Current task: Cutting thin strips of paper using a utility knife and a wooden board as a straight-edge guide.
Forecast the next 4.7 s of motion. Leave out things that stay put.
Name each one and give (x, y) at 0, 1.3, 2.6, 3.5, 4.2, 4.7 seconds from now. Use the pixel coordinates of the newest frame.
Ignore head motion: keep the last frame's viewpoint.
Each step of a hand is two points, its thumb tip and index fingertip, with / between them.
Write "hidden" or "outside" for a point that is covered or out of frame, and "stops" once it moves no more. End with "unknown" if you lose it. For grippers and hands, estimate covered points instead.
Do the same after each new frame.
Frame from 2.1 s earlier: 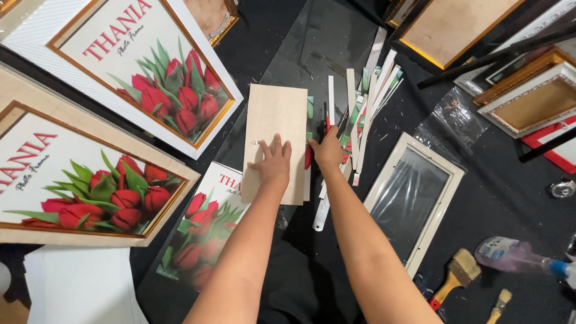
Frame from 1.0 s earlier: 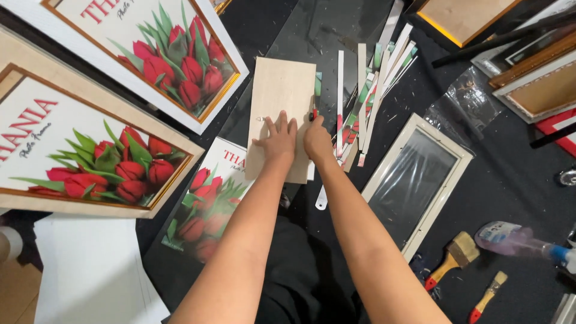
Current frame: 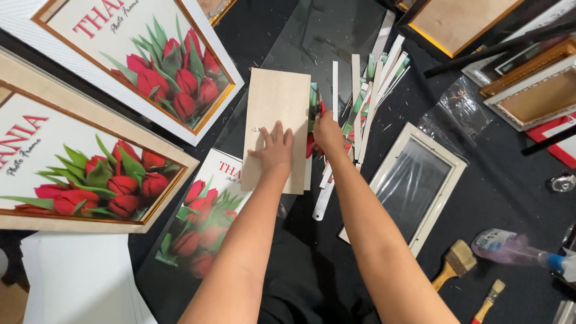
red utility knife: (322, 109) (325, 156) (310, 161) (330, 116) (310, 96) (312, 134)
right hand: (313, 117)/(320, 123) (319, 166)/(324, 166) (313, 179)/(313, 173) (314, 130)/(330, 125) (310, 109)/(310, 108) (311, 148)/(310, 147)

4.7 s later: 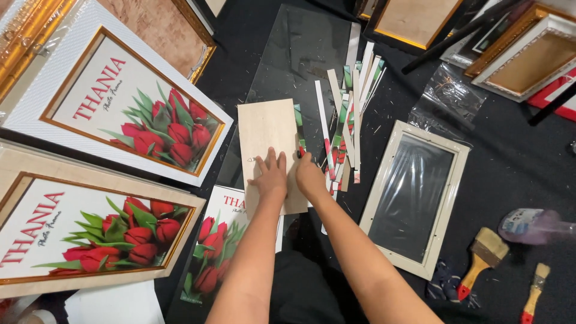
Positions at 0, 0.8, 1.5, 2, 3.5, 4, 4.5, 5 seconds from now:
red utility knife: (301, 152) (298, 118) (313, 123) (304, 120) (311, 136) (307, 162) (302, 164) (307, 191)
left hand: (277, 197)/(281, 156) (276, 197)/(281, 156) (276, 195)/(281, 155) (277, 194)/(282, 154) (279, 181)/(281, 141) (278, 170)/(286, 150) (280, 186)/(284, 149) (279, 182)/(284, 149)
right hand: (303, 166)/(303, 165) (299, 132)/(300, 132) (305, 141)/(316, 136) (304, 130)/(308, 133) (303, 155)/(317, 145) (309, 172)/(312, 174) (305, 176)/(306, 176) (308, 206)/(310, 203)

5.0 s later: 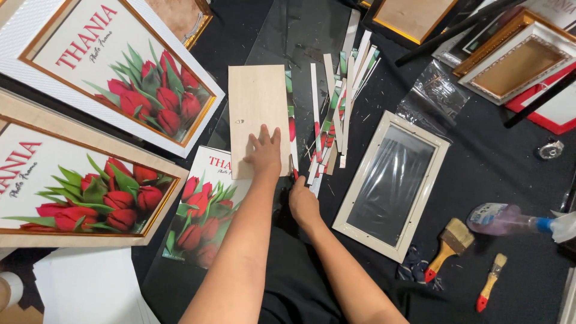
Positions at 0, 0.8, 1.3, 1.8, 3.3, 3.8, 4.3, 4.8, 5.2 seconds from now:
red utility knife: (295, 174) (303, 166) (293, 144) (296, 175) (303, 187) (309, 135) (294, 148) (303, 180) (297, 173)
tulip-printed paper strip: (292, 121) (292, 121) (292, 121) (292, 121) (292, 121) (303, 119) stops
right hand: (295, 188)/(298, 186) (298, 177)/(304, 180) (294, 156)/(296, 157) (296, 191)/(299, 187) (300, 200)/(308, 200) (299, 147)/(310, 146) (294, 162)/(297, 162) (301, 196)/(305, 194) (297, 189)/(300, 188)

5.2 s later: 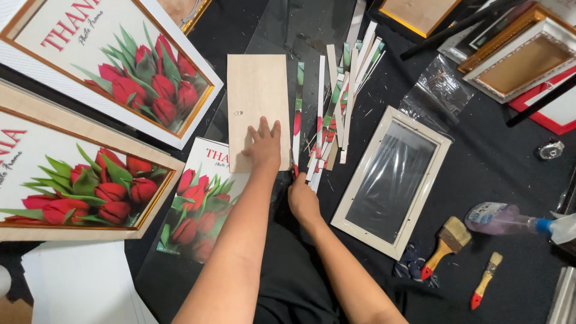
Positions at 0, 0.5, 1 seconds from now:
red utility knife: (295, 170) (299, 191) (298, 162)
right hand: (295, 186)/(297, 185) (298, 206)/(301, 205) (296, 176)/(299, 176)

